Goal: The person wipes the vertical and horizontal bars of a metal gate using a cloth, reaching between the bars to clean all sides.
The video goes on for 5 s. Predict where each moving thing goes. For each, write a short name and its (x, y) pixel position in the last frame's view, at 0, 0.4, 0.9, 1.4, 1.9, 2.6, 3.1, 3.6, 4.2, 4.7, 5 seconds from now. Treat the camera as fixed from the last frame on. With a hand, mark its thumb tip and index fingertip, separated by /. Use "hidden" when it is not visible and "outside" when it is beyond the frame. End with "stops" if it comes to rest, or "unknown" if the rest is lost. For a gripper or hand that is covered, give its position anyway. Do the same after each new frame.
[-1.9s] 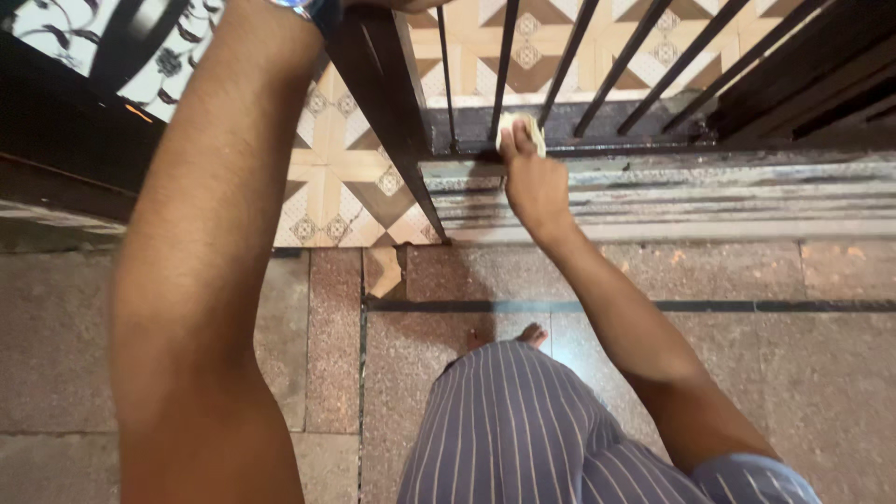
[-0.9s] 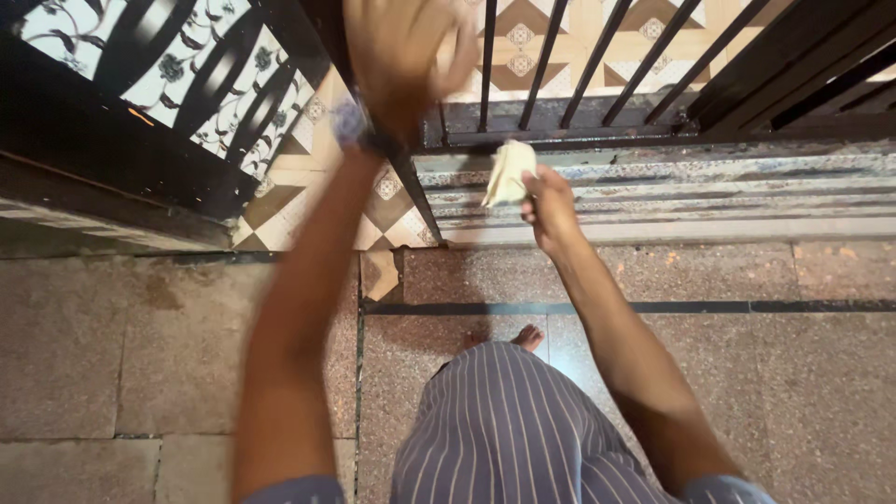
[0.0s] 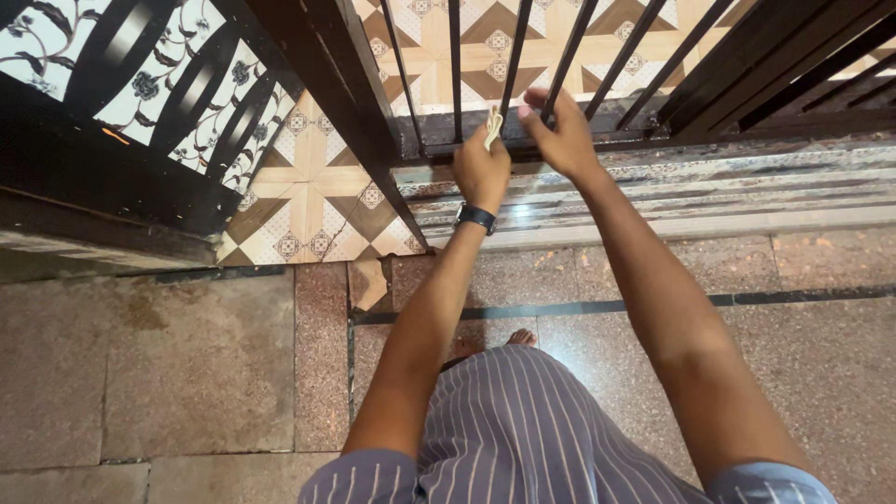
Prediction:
pale yellow cloth: (493, 127) (496, 114) (506, 96) (502, 86) (504, 55) (502, 85) (503, 33) (505, 5) outside outside outside
left hand: (495, 139)/(493, 119) (494, 138)/(494, 102) (498, 136)/(490, 84) (503, 129)/(489, 74) (504, 106)/(490, 44) (500, 114)/(488, 60) (496, 72)/(488, 4) (497, 48)/outside outside outside outside
right hand: (527, 111)/(535, 90) (516, 119)/(518, 94) (522, 115)/(515, 98) (521, 117)/(515, 102) (518, 119)/(511, 107) (517, 120)/(512, 108) (516, 118)/(512, 115) (514, 117)/(513, 117) (516, 114)/(510, 95) (510, 122)/(506, 113) (515, 113)/(511, 112)

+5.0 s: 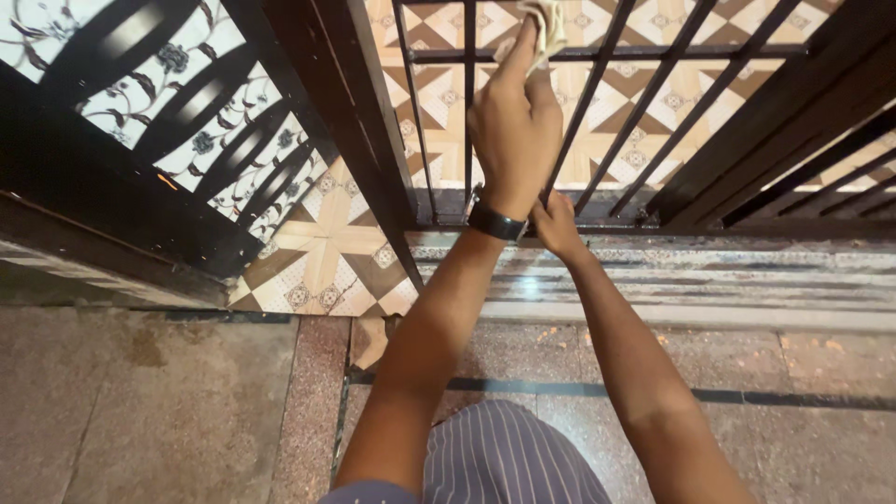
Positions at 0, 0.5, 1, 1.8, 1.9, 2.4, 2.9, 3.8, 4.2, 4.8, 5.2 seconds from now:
pale yellow cloth: (543, 31) (537, 32) (543, 47) outside outside (573, 28) (567, 53) (536, 82) (545, 92) (533, 150) (538, 138)
left hand: (534, 63)/(526, 7) (533, 61)/(528, 11) (535, 82)/(537, 28) (536, 0)/outside (535, 21)/outside (539, 41)/(565, 6) (533, 77)/(558, 33) (535, 86)/(530, 63) (538, 95)/(530, 83) (531, 151)/(526, 137) (530, 147)/(530, 131)

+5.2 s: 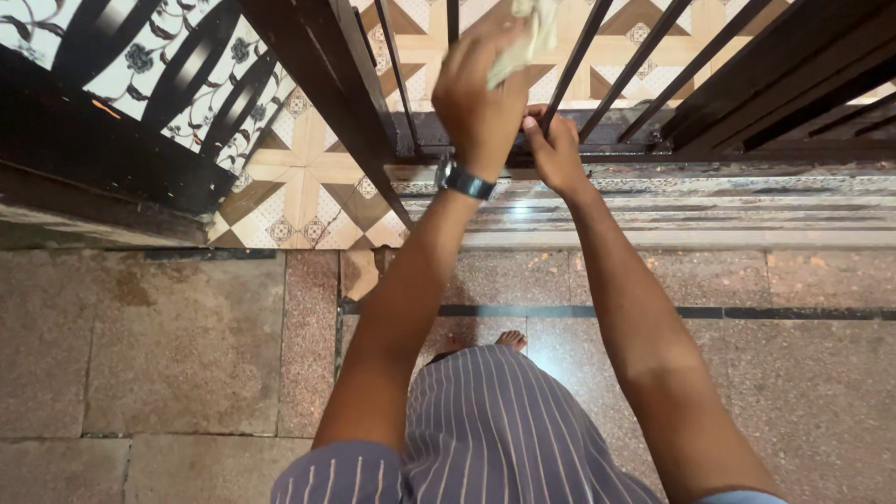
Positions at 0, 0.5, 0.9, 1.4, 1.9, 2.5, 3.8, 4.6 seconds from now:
pale yellow cloth: (525, 35) (535, 39) (511, 93) (505, 122) (504, 138) (481, 180) (517, 120) (507, 122)
left hand: (515, 47)/(515, 25) (530, 45)/(522, 32) (506, 98)/(501, 82) (497, 128)/(494, 115) (497, 141)/(492, 137) (479, 177)/(478, 168) (486, 100)/(500, 90) (473, 110)/(492, 103)
right hand: (529, 117)/(521, 115) (532, 113)/(524, 110) (531, 110)/(526, 108) (528, 110)/(521, 108) (533, 109)/(524, 104) (504, 202)/(530, 150) (510, 137)/(502, 127) (499, 137)/(491, 132)

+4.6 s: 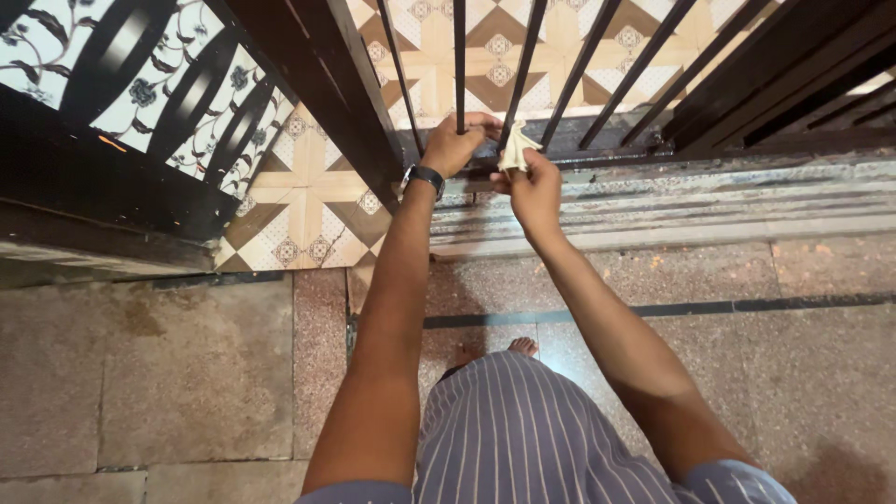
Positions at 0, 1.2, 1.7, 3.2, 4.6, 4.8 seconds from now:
pale yellow cloth: (517, 146) (527, 123) (530, 118) (550, 34) (508, 154) (515, 134)
right hand: (510, 161)/(501, 157) (520, 143)/(506, 136) (519, 142)/(506, 134) (533, 77)/(516, 57) (507, 171)/(493, 158) (511, 154)/(500, 143)

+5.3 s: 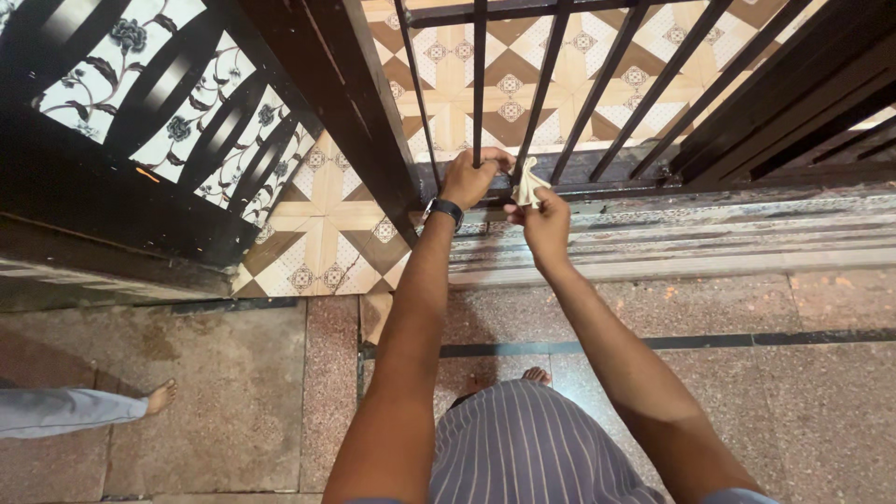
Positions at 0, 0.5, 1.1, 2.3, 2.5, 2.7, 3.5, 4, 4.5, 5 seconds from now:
pale yellow cloth: (529, 185) (554, 93) (564, 82) (589, 31) (592, 16) (577, 53) (585, 24) outside outside (607, 10)
right hand: (527, 194)/(517, 188) (546, 116)/(532, 100) (552, 103)/(547, 75) (573, 50)/(561, 27) (576, 37)/(561, 19) (564, 74)/(557, 43) (558, 42)/(550, 31) outside (591, 4)/(567, 10) (617, 21)/outside

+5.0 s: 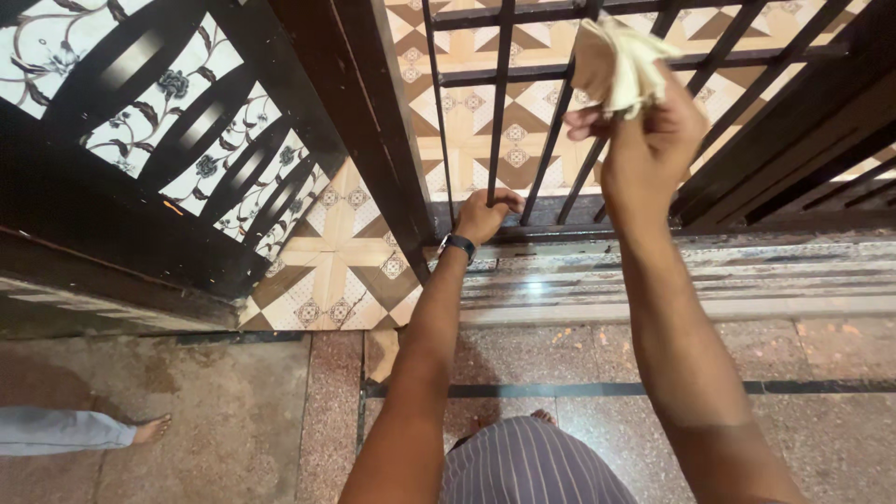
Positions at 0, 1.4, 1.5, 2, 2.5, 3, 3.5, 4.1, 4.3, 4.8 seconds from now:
pale yellow cloth: (620, 64) (581, 61) (579, 70) (558, 103) (543, 212) (541, 227) (490, 246) (527, 214) stops
left hand: (503, 205)/(520, 201) (503, 204)/(521, 200) (503, 205)/(521, 201) (499, 205)/(516, 202) (503, 199)/(519, 195) (496, 223)/(472, 201) (507, 249)/(499, 251) (538, 226)/(543, 198) (543, 227)/(548, 202) (541, 234)/(545, 204)
right hand: (629, 73)/(609, 48) (592, 77)/(581, 40) (586, 93)/(580, 47) (572, 129)/(555, 95) (545, 219)/(539, 199) (545, 238)/(540, 226) (553, 256)/(548, 245) (582, 206)/(599, 162) (567, 201)/(561, 183) (574, 199)/(558, 191)

